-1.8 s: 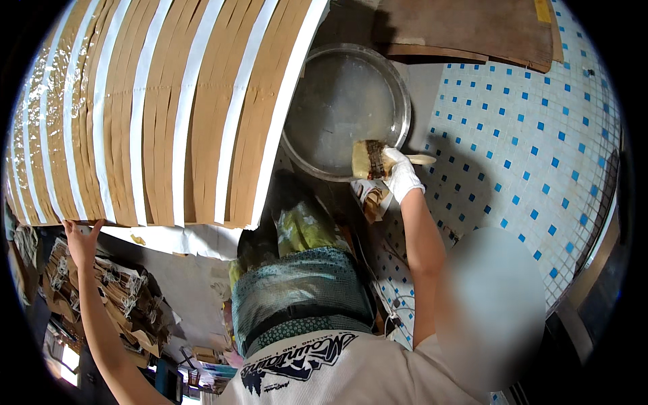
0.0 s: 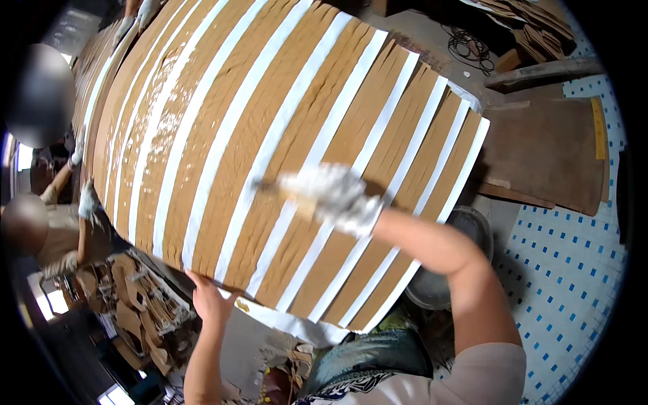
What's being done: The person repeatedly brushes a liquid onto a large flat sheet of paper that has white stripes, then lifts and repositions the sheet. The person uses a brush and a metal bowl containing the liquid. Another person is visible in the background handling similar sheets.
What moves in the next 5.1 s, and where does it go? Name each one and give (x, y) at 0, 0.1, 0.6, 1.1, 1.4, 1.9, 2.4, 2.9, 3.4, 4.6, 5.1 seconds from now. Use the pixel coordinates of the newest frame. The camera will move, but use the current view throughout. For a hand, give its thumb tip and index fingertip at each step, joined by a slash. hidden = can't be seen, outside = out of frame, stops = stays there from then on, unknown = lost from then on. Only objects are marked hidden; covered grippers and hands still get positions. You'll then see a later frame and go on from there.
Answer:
wide wooden-handled brush: (286, 192) (365, 75) (386, 51) (409, 33) (264, 252) (276, 275) (260, 294) (285, 307) (326, 294) (260, 251) (300, 261)
left hand: (241, 293)/(187, 267) (240, 292)/(186, 266) (240, 294)/(186, 265) (239, 290)/(198, 261) (242, 290)/(198, 265) (223, 289)/(199, 258) (208, 287)/(201, 256) (215, 283)/(198, 256) (233, 276)/(196, 255) (241, 292)/(193, 267) (237, 292)/(192, 268)
right hand: (311, 173)/(302, 167) (361, 92)/(359, 89) (376, 61)/(398, 75) (385, 47)/(401, 54) (283, 235)/(271, 225) (289, 267)/(275, 259) (268, 289)/(256, 281) (289, 304)/(278, 295) (333, 286)/(318, 288) (275, 250)/(276, 236) (320, 235)/(313, 225)

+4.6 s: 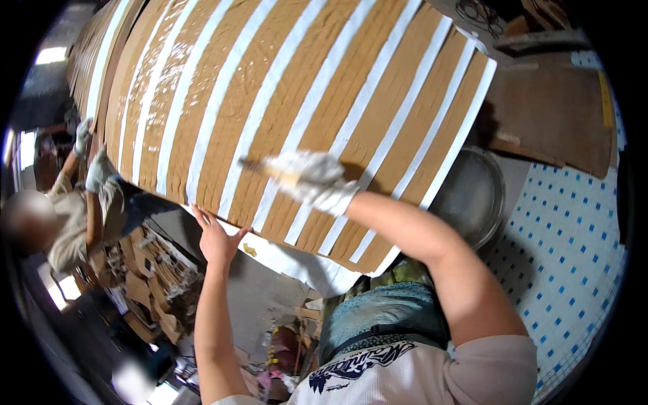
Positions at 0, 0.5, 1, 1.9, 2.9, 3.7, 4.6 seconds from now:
wide wooden-handled brush: (269, 172) (312, 178) (421, 39) outside outside outside outside
left hand: (248, 230)/(198, 207) (244, 231)/(197, 208) (242, 237)/(195, 211) (245, 238)/(195, 209) (263, 227)/(213, 206) (248, 233)/(198, 205) (254, 233)/(202, 209)
right hand: (285, 169)/(285, 157) (333, 151)/(325, 142) (415, 44)/(410, 32) outside outside outside outside

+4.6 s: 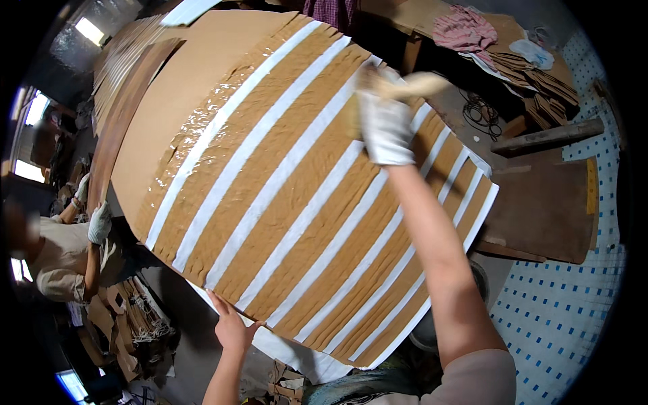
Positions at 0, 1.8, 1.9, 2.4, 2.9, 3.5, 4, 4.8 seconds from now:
wide wooden-handled brush: (380, 89) (433, 256) (445, 259) (197, 143) (362, 317) (192, 227) (298, 315) (381, 350)
left hand: (262, 324)/(215, 292) (263, 318)/(220, 285) (263, 320)/(218, 288) (272, 320)/(226, 289) (267, 318)/(223, 287) (213, 291)/(196, 270) (212, 289)/(200, 266) (286, 326)/(245, 299)
right hand: (363, 100)/(378, 98) (436, 254)/(450, 241) (444, 255)/(455, 243) (208, 156)/(197, 144) (371, 316)/(359, 318) (200, 236)/(187, 230) (307, 318)/(298, 315) (382, 349)/(375, 349)

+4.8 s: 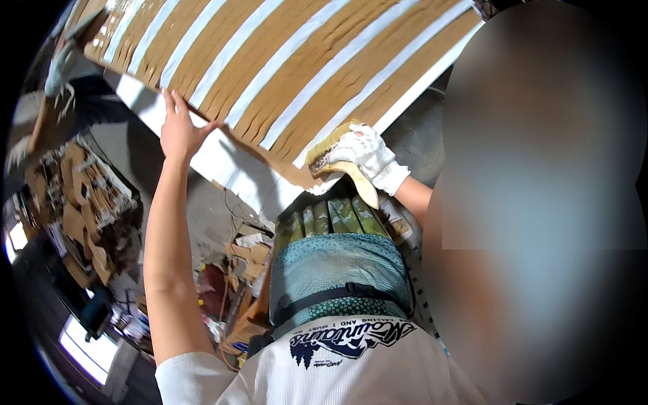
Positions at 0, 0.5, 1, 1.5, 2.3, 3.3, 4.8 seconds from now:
wide wooden-handled brush: (336, 158) (342, 151) (435, 162) (438, 170) (439, 183) (442, 180) (445, 170)
left hand: (217, 122)/(172, 89) (201, 129)/(158, 99) (223, 130)/(178, 105) (163, 108)/(156, 90) (112, 23)/(118, 18) (175, 102)/(159, 83) (202, 126)/(159, 91)
right hand: (338, 156)/(329, 156) (344, 147)/(340, 139) (439, 163)/(438, 162) (444, 171)/(441, 168) (447, 182)/(447, 179) (448, 180)/(445, 173) (458, 175)/(451, 171)

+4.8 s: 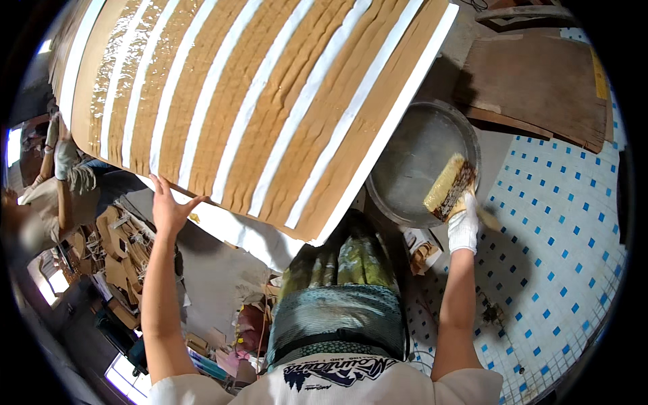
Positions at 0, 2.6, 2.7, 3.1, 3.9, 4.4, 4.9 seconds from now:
wide wooden-handled brush: (455, 189) outside outside (275, 154) (342, 90) (275, 192) (327, 224)
left hand: (200, 200)/(157, 175) (200, 214)/(158, 185) (201, 212)/(158, 183) (200, 204)/(159, 181) (203, 194)/(159, 175) (204, 189)/(161, 171) (209, 191)/(156, 174)
right hand: (468, 193)/(463, 187) outside outside (293, 145)/(279, 129) (337, 104)/(334, 89) (278, 186)/(260, 179) (325, 217)/(311, 217)

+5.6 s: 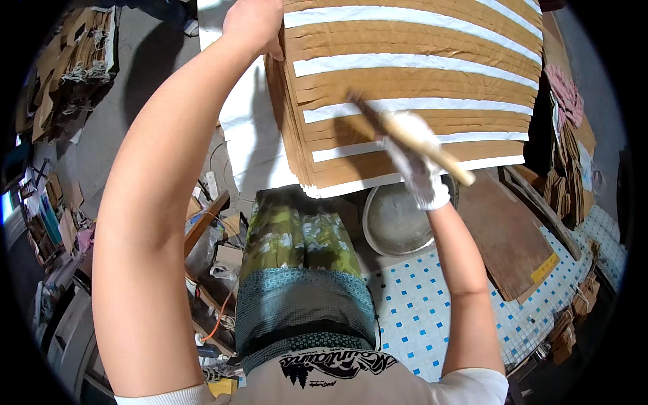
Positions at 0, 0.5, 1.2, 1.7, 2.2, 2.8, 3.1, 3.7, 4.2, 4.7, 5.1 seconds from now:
wide wooden-handled brush: (395, 132) (364, 132) (331, 191) (401, 176) (473, 210) (420, 227) (404, 242) (505, 167) (505, 143) (514, 139) (503, 143)
left hand: (273, 49)/outside (270, 41)/outside (282, 49)/outside (264, 48)/outside (247, 42)/outside (236, 30)/outside (241, 37)/outside (247, 44)/outside (237, 48)/outside (237, 52)/outside (239, 54)/outside
right hand: (379, 136)/(382, 123) (351, 131)/(354, 115) (338, 194)/(343, 176) (412, 187)/(414, 169) (470, 205)/(472, 203) (418, 227)/(414, 225) (402, 239)/(399, 241) (497, 160)/(486, 166) (501, 144)/(502, 141) (517, 151)/(513, 138) (506, 149)/(509, 140)

